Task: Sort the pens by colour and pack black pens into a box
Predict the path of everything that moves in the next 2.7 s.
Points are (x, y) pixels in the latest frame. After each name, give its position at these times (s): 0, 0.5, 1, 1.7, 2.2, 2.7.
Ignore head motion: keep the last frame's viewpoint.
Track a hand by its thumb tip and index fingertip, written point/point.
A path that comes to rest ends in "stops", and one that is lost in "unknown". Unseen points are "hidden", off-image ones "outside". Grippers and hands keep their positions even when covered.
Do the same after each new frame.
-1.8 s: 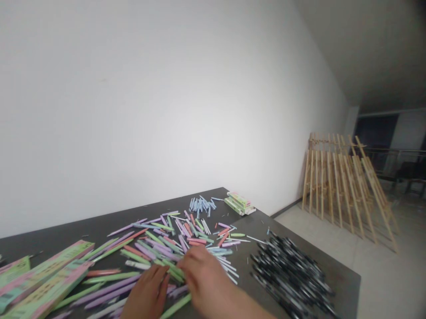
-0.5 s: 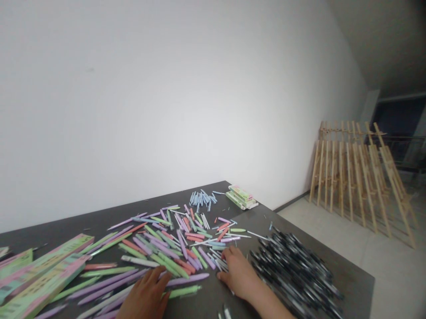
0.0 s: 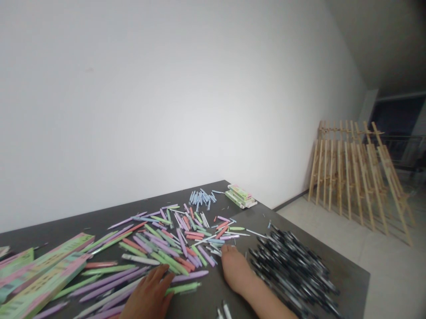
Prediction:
bunch of thin white pen refills: (217, 253) (232, 245) (266, 297) hidden hidden (266, 313)
left hand: (165, 293)/(175, 276) (173, 290)/(183, 276) (171, 293)/(182, 279) (173, 294)/(182, 280) (165, 296)/(180, 281) (163, 297)/(179, 282)
right hand: (231, 258)/(222, 254) (230, 250)/(225, 250) (262, 284)/(257, 285) (267, 307)/(250, 285) (251, 297)/(247, 280) (227, 257)/(219, 252)

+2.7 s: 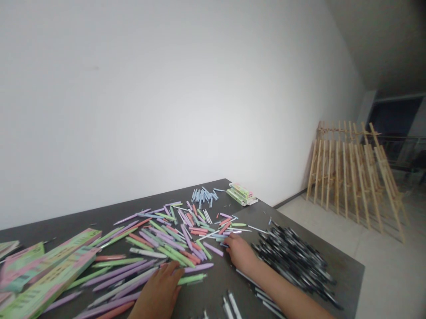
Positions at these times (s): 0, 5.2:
left hand: (172, 286)/(186, 272) outside
right hand: (230, 250)/(223, 246) (203, 285)/(193, 292)

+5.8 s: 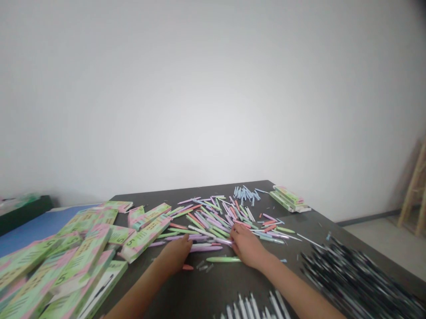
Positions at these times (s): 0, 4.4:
left hand: (187, 272)/(191, 247) outside

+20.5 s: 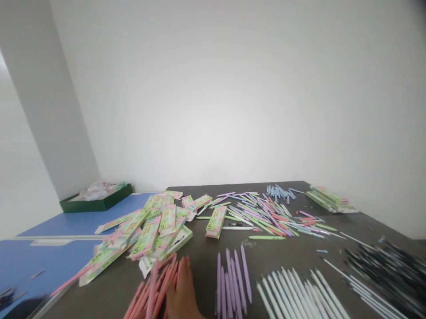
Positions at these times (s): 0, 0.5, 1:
pink pen: (153, 285) (184, 241) (200, 223)
right hand: (175, 285)/(182, 261) (191, 262)/(186, 246) (211, 242)/(208, 230)

